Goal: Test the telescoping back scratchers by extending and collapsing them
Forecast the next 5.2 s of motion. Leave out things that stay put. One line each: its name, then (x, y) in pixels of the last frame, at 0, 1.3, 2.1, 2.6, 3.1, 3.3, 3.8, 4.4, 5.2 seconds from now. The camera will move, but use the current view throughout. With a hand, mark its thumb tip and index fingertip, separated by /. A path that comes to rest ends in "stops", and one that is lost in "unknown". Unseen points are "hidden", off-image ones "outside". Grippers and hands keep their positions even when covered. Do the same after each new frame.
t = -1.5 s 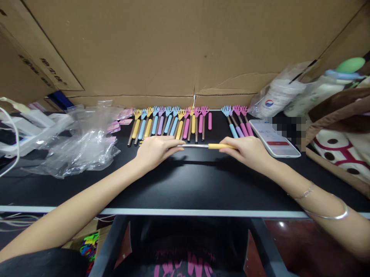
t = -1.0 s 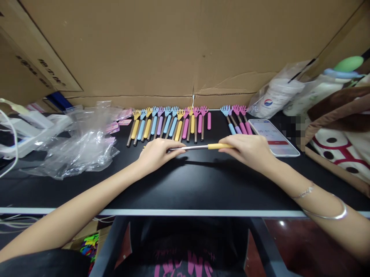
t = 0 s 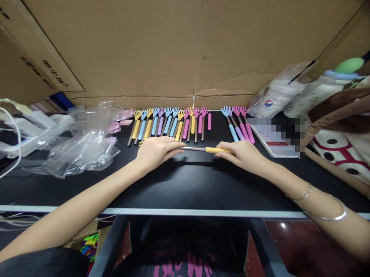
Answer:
yellow telescoping back scratcher: (201, 149) (202, 151) (203, 151) (203, 149) (202, 144) (202, 144) (203, 145) (203, 142) (201, 142)
left hand: (184, 149)/(183, 146) (185, 151)/(185, 147) (187, 153)/(189, 153) (183, 150)/(185, 147) (176, 145)/(172, 143) (173, 144)/(171, 143) (175, 145)/(172, 145) (174, 142)/(171, 142) (171, 142)/(169, 143)
right hand: (215, 154)/(217, 155) (214, 155)/(221, 159) (216, 154)/(222, 152) (218, 152)/(222, 151) (223, 148)/(224, 148) (224, 148)/(224, 148) (224, 150)/(225, 150) (225, 145)/(226, 145) (223, 146)/(226, 147)

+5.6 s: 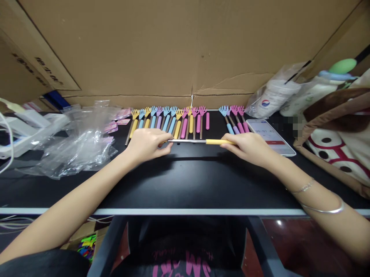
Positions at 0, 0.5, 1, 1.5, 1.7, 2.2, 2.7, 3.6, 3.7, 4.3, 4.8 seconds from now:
left hand: (169, 142)/(168, 142) (169, 142)/(169, 142) (169, 141)/(170, 140) (173, 141)/(172, 139) (175, 143)/(174, 139) (175, 143)/(174, 140) (180, 149)/(180, 152) (179, 145)/(177, 144) (179, 146)/(178, 144) (180, 150)/(180, 149) (181, 151)/(180, 151)
right hand: (221, 145)/(224, 146) (221, 145)/(223, 147) (219, 147)/(220, 152) (219, 147)/(221, 153) (219, 151)/(227, 159) (220, 147)/(227, 153) (221, 145)/(227, 146) (217, 150)/(222, 159) (217, 150)/(222, 157) (217, 148)/(222, 150) (218, 149)/(223, 147)

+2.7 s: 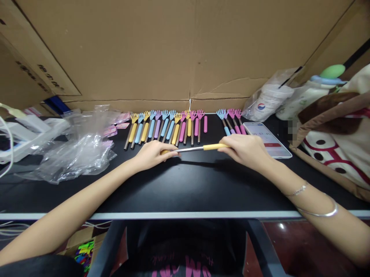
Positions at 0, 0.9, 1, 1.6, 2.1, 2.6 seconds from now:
left hand: (178, 152)/(179, 155) (177, 149)/(175, 147) (177, 149)/(176, 147) (179, 153)/(179, 152) (179, 154)/(179, 155) (178, 149)/(178, 147)
right hand: (218, 148)/(224, 148) (214, 153)/(220, 161) (214, 153)/(220, 160) (215, 151)/(219, 153) (215, 151)/(220, 150) (215, 150)/(217, 151)

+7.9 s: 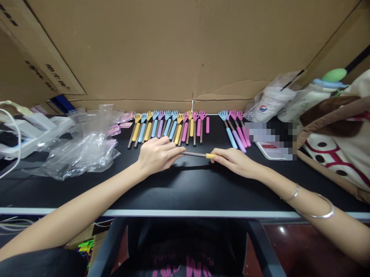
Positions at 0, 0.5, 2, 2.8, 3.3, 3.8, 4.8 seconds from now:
yellow telescoping back scratcher: (201, 155) (202, 155) (203, 146) (202, 151) (203, 151) (203, 152) (202, 155)
left hand: (183, 153)/(184, 149) (184, 154)/(183, 152) (178, 147)/(175, 147) (180, 149)/(179, 148) (181, 150)/(180, 149) (183, 152)/(181, 153) (184, 152)/(182, 151)
right hand: (211, 157)/(211, 163) (212, 155)/(213, 160) (221, 148)/(221, 147) (217, 152)/(216, 158) (216, 152)/(217, 159) (216, 154)/(219, 153) (213, 155)/(216, 162)

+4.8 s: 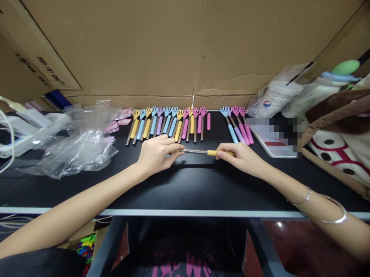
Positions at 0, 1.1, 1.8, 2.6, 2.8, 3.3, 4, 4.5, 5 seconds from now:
yellow telescoping back scratcher: (203, 152) (202, 147) (201, 141) (201, 143) (201, 144) (201, 145) (203, 140) (201, 147) (199, 154)
left hand: (184, 150)/(183, 149) (183, 146)/(181, 144) (177, 142)/(176, 136) (178, 143)/(176, 144) (176, 142)/(173, 144) (177, 143)/(174, 144) (171, 144)/(168, 134) (171, 150)/(170, 145) (169, 156)/(167, 150)
right hand: (215, 153)/(218, 160) (216, 151)/(217, 149) (222, 142)/(223, 141) (221, 143)/(226, 142) (221, 144)/(227, 144) (221, 144)/(227, 146) (224, 145)/(228, 141) (224, 150)/(224, 147) (224, 157)/(225, 154)

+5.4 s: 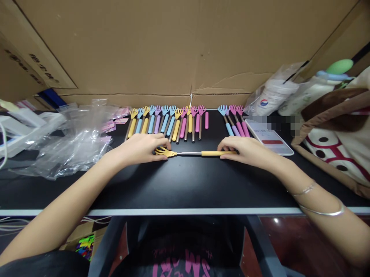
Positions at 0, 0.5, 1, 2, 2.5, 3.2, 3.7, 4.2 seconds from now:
left hand: (168, 156)/(168, 150) (165, 157)/(167, 150) (163, 159)/(166, 151) (164, 157)/(166, 150) (164, 157)/(167, 149) (164, 157)/(166, 148) (161, 156)/(165, 149) (161, 155)/(164, 149)

